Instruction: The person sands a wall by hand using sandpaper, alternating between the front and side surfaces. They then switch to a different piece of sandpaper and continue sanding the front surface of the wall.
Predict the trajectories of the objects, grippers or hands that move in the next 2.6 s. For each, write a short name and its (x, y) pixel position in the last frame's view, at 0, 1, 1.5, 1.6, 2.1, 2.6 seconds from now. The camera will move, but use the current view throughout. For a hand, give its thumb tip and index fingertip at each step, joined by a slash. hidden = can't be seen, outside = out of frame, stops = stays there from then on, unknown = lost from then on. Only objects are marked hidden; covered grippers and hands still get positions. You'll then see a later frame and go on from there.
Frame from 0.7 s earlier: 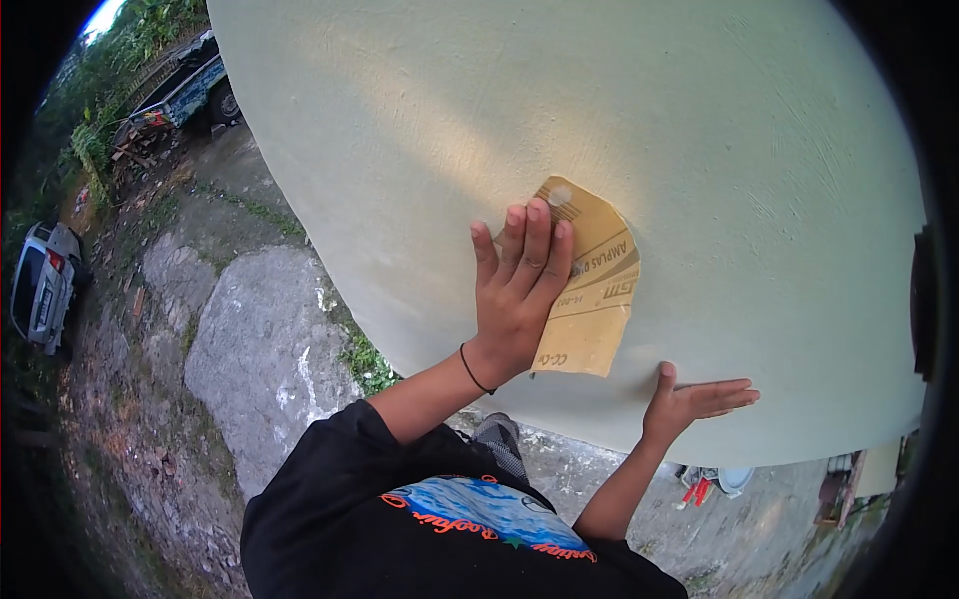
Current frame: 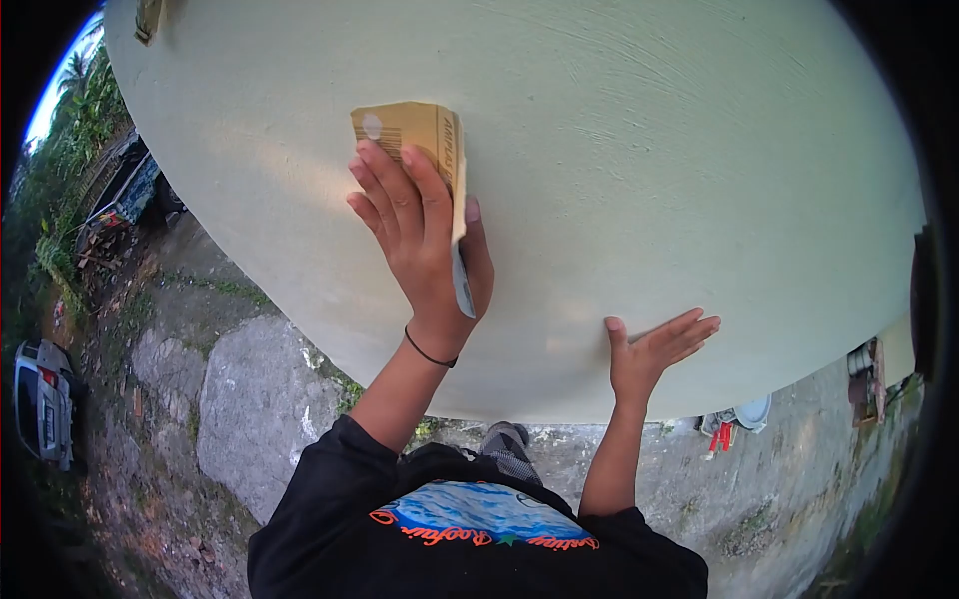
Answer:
tan and gray sandpaper sheet: (427, 172) (561, 404) (677, 336) (698, 321) (683, 271) (715, 211)
left hand: (476, 215)/(420, 157) (565, 421)/(568, 409) (478, 582)/(531, 537) outside/(506, 588) outside outside
right hand: (606, 319)/(705, 312) (588, 407)/(575, 382) (711, 351)/(710, 320) (730, 351)/(739, 324) (653, 274)/(706, 242) (673, 209)/(743, 176)

